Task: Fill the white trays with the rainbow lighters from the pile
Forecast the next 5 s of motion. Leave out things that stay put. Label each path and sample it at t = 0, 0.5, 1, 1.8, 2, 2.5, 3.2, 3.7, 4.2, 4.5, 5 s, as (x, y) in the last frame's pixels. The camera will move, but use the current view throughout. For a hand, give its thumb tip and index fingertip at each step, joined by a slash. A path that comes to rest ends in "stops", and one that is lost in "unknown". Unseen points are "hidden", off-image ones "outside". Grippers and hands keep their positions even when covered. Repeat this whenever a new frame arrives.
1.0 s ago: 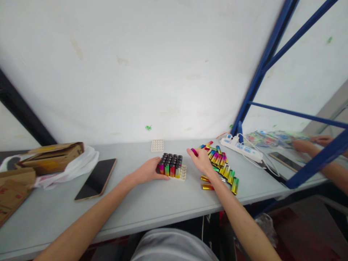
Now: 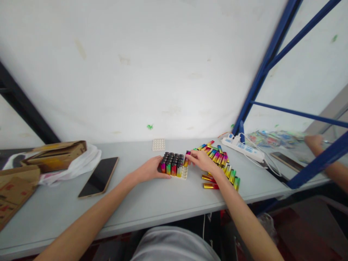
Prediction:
green rainbow lighter: hidden hidden (198, 154) (197, 146) (198, 147) (197, 151) (196, 150) (193, 158) (186, 163) stops
right hand: (186, 155)/(191, 162) (191, 160)/(188, 157) (198, 156)/(198, 160) (195, 146)/(195, 146) (194, 143)/(194, 146) (196, 144)/(199, 154) (194, 141)/(194, 153) (191, 152)/(193, 153) (186, 162)/(189, 162) (188, 163)/(191, 162) (205, 161)/(199, 158)

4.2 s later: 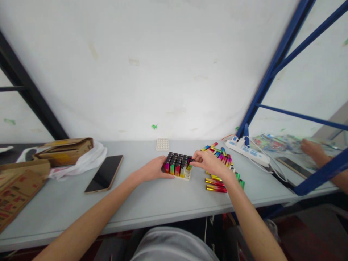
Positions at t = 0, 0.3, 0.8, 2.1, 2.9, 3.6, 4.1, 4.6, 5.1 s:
green rainbow lighter: hidden hidden (211, 159) (200, 152) (199, 151) (190, 168) stops
right hand: (190, 163)/(193, 163) (192, 165)/(195, 163) (209, 163)/(203, 160) (193, 146)/(199, 157) (192, 147)/(193, 154) (190, 164)/(190, 162) (210, 150)/(209, 149) (207, 154)/(205, 153) unknown

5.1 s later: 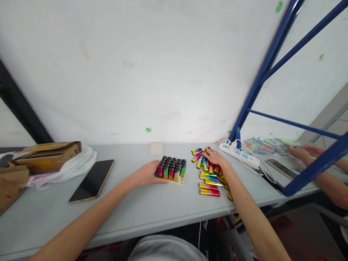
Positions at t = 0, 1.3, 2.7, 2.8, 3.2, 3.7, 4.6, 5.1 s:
green rainbow lighter: hidden (226, 187) (192, 155) (192, 154) (191, 156) (191, 154) (183, 173) (182, 174)

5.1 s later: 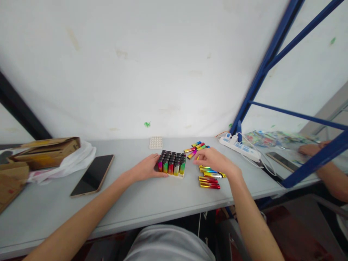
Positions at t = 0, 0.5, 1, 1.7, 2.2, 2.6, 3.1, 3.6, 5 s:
white tray filled with lighters: (171, 165) (172, 166) (171, 166) (171, 165) (171, 166) (171, 165) (171, 165) (171, 164) (171, 150)
pink rainbow lighter: hidden (207, 156) (207, 155) (193, 146) (191, 145) (195, 149) (193, 149) (188, 163) (180, 152)
left hand: (168, 175)/(165, 163) (168, 175)/(165, 163) (168, 175)/(165, 163) (168, 176)/(165, 163) (168, 176)/(166, 162) (168, 176)/(166, 163) (168, 176)/(165, 163) (170, 174)/(165, 161) (167, 159)/(164, 152)
right hand: (192, 163)/(194, 164) (202, 160)/(201, 156) (203, 161)/(204, 152) (190, 148)/(190, 139) (188, 140)/(190, 150) (188, 145)/(193, 155) (185, 146)/(194, 156) (183, 161)/(192, 168) (187, 146)/(191, 143)

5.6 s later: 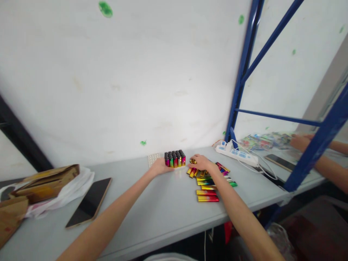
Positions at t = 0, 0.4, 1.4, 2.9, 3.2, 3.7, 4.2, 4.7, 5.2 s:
white tray filled with lighters: (174, 161) (176, 152) stops
white slotted tray: (155, 158) (155, 158) (154, 158) (176, 182) (178, 183) (178, 183) (178, 183) (177, 182) (179, 185)
pink rainbow lighter: (183, 160) (183, 152) stops
blue rainbow lighter: hidden hidden (196, 157) (182, 161) (183, 161) (182, 162) (179, 163) (172, 168) (169, 173)
right hand: (188, 166)/(190, 161) (188, 165)/(190, 161) (193, 159)/(192, 156) (177, 155)/(181, 165) (177, 158)/(185, 168) (177, 159)/(183, 168) (175, 159)/(178, 165) (170, 169)/(174, 173) (169, 177)/(174, 178)

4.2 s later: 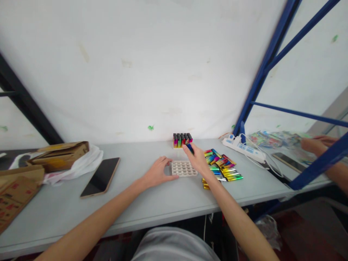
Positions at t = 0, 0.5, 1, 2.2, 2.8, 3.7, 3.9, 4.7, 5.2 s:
blue rainbow lighter: (190, 149) (181, 154) (177, 159) (173, 158) stops
red rainbow lighter: hidden hidden hidden (195, 149) (187, 151) (191, 153) (192, 152) (181, 161) (177, 163)
right hand: (184, 146)/(186, 152) (177, 155)/(180, 159) (176, 162)/(180, 163) (192, 154)/(193, 146) (183, 150)/(184, 147) (191, 145)/(192, 157) (190, 144)/(192, 157) (176, 158)/(180, 159) (173, 162)/(177, 163)

